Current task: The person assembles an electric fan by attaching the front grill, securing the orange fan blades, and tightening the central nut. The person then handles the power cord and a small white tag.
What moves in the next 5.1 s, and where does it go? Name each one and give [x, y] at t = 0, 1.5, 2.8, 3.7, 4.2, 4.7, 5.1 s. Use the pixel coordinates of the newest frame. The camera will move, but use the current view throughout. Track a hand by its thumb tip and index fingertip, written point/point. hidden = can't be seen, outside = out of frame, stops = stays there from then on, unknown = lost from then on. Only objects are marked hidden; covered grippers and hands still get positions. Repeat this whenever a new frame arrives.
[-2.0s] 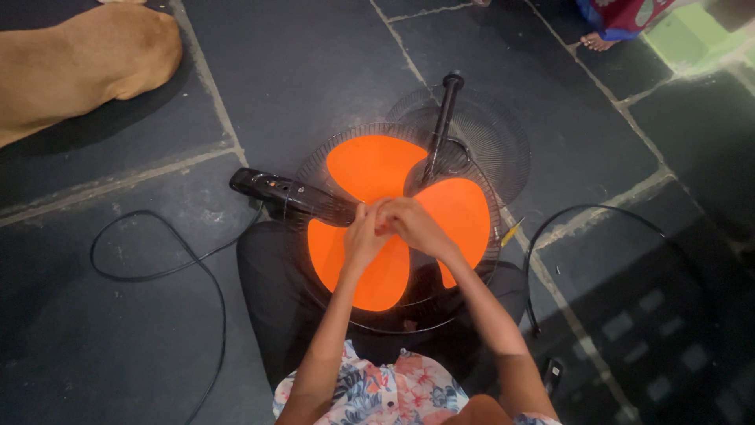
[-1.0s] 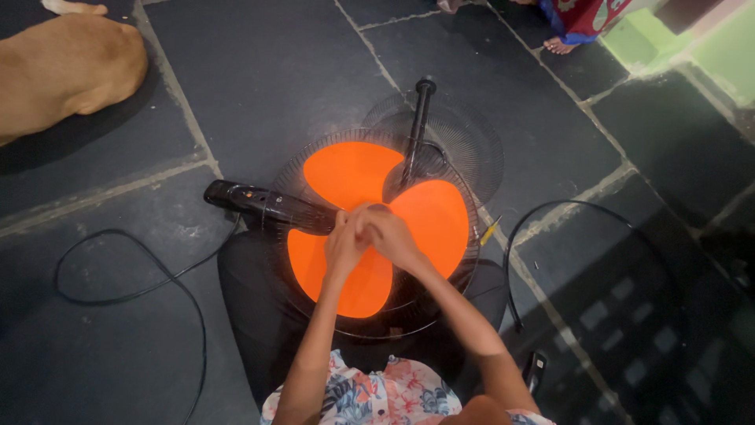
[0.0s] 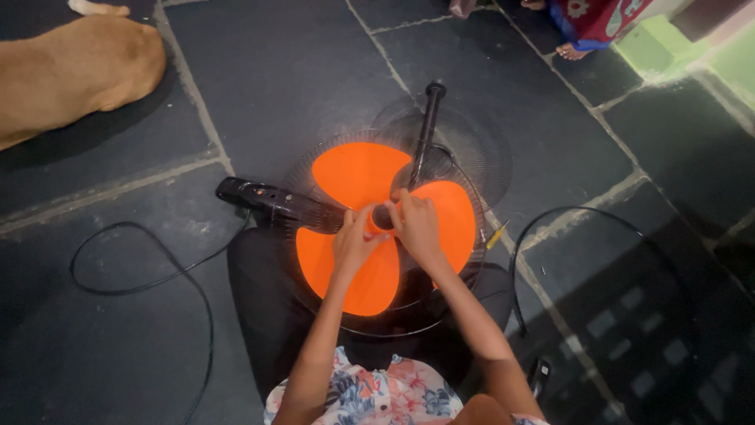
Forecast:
left hand: [389, 238]/[374, 206] [365, 227]/[349, 192] [332, 239]/[330, 244] [349, 280]/[346, 239] [361, 290]/[356, 274] [315, 258]/[326, 255] [312, 237]/[320, 239]
right hand: [386, 206]/[393, 203] [375, 211]/[381, 203] [370, 223]/[374, 217] [369, 216]/[377, 215] [369, 216]/[374, 214] [369, 218]/[368, 209] [369, 227]/[366, 220]

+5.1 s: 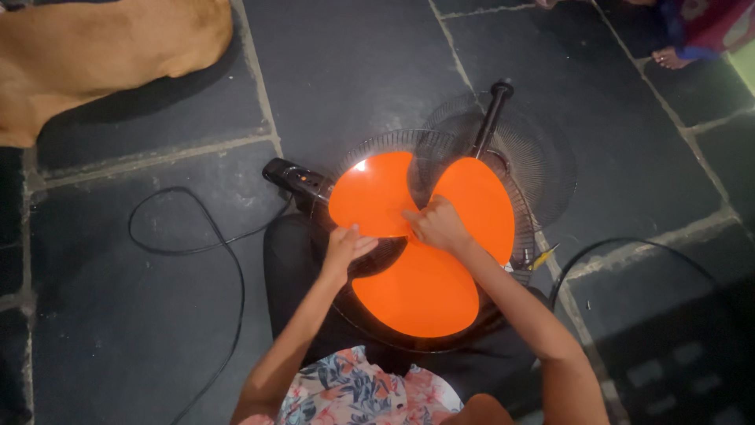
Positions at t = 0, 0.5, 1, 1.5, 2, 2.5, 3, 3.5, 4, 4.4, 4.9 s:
left hand: [355, 225]/[362, 228] [370, 211]/[374, 208] [409, 271]/[397, 254] [402, 264]/[393, 264] [403, 264]/[390, 264] [400, 263]/[387, 261] [397, 260]/[383, 258] [401, 256]/[388, 254] [398, 255]/[392, 243] [446, 292]/[443, 279] outside
right hand: [413, 224]/[412, 216] [417, 210]/[423, 205] [415, 221]/[429, 216] [418, 214]/[426, 213] [418, 216]/[423, 216] [422, 219]/[425, 217] [419, 227]/[422, 222] [421, 220]/[424, 210] stops

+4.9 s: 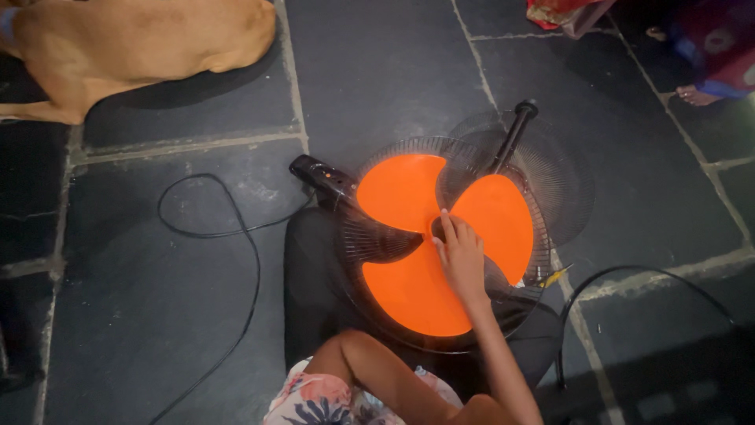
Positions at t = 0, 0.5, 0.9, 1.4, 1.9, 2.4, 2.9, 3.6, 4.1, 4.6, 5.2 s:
left hand: outside outside outside [455, 357]/[464, 336] [395, 264]/[387, 260] [410, 262]/[399, 266] [409, 261]/[398, 265] [430, 306]/[420, 291] [440, 316]/[436, 296] [424, 265]/[413, 231] [429, 274]/[412, 233]
right hand: [434, 240]/[445, 212] [434, 241]/[446, 212] [436, 241]/[446, 211] [449, 238]/[459, 214] [438, 223]/[449, 214] [437, 218]/[441, 216] [437, 220]/[442, 220] [492, 275]/[509, 262] [483, 279]/[501, 259] [476, 277]/[500, 257] [475, 275]/[501, 256]

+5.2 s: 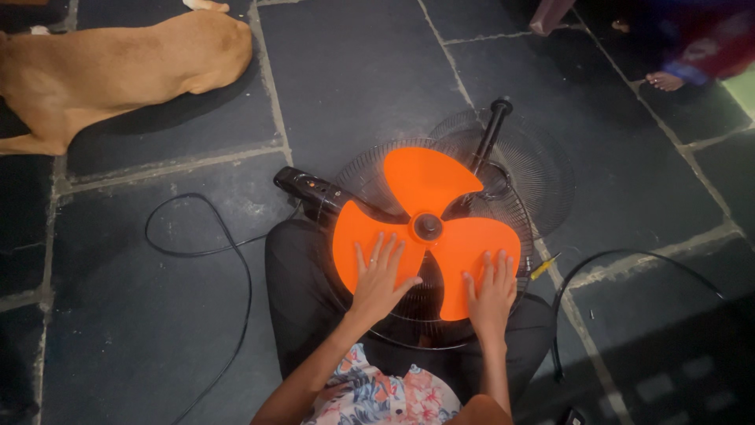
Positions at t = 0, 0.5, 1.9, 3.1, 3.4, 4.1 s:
left hand: [419, 280]/[399, 241] [412, 275]/[397, 243] [414, 277]/[396, 242] [404, 268]/[397, 240] stops

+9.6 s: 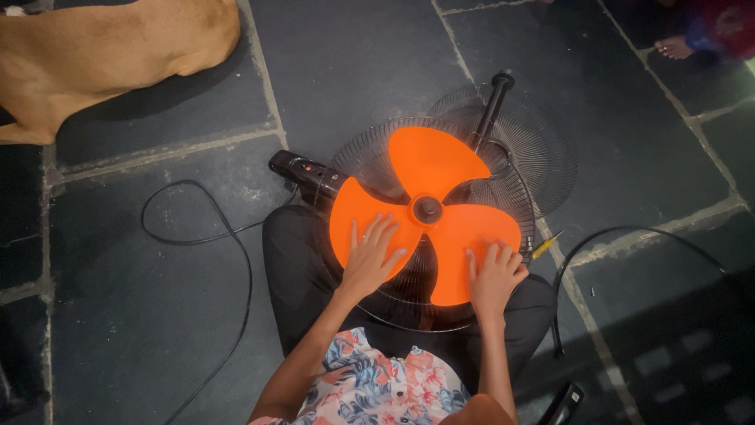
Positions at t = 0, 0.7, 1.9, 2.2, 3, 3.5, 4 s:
orange three-blade fan rotor: [427, 213] [427, 213] [426, 212] [425, 209] [429, 215] [418, 225] [418, 222]
black fan body with wire grill: [403, 218] [403, 218] [403, 218] [403, 218] [403, 218] [397, 226] [386, 232]
left hand: [402, 251]/[395, 223] [407, 256]/[394, 223] [412, 261]/[395, 222] [416, 262]/[395, 219] [403, 260]/[390, 223] [295, 226]/[288, 208] [289, 217]/[293, 204]
right hand: [468, 251]/[490, 245] [469, 251]/[490, 244] [420, 209]/[422, 196] [422, 202]/[425, 197] [548, 238]/[547, 238] [553, 226]/[550, 226] [468, 174]/[469, 174]

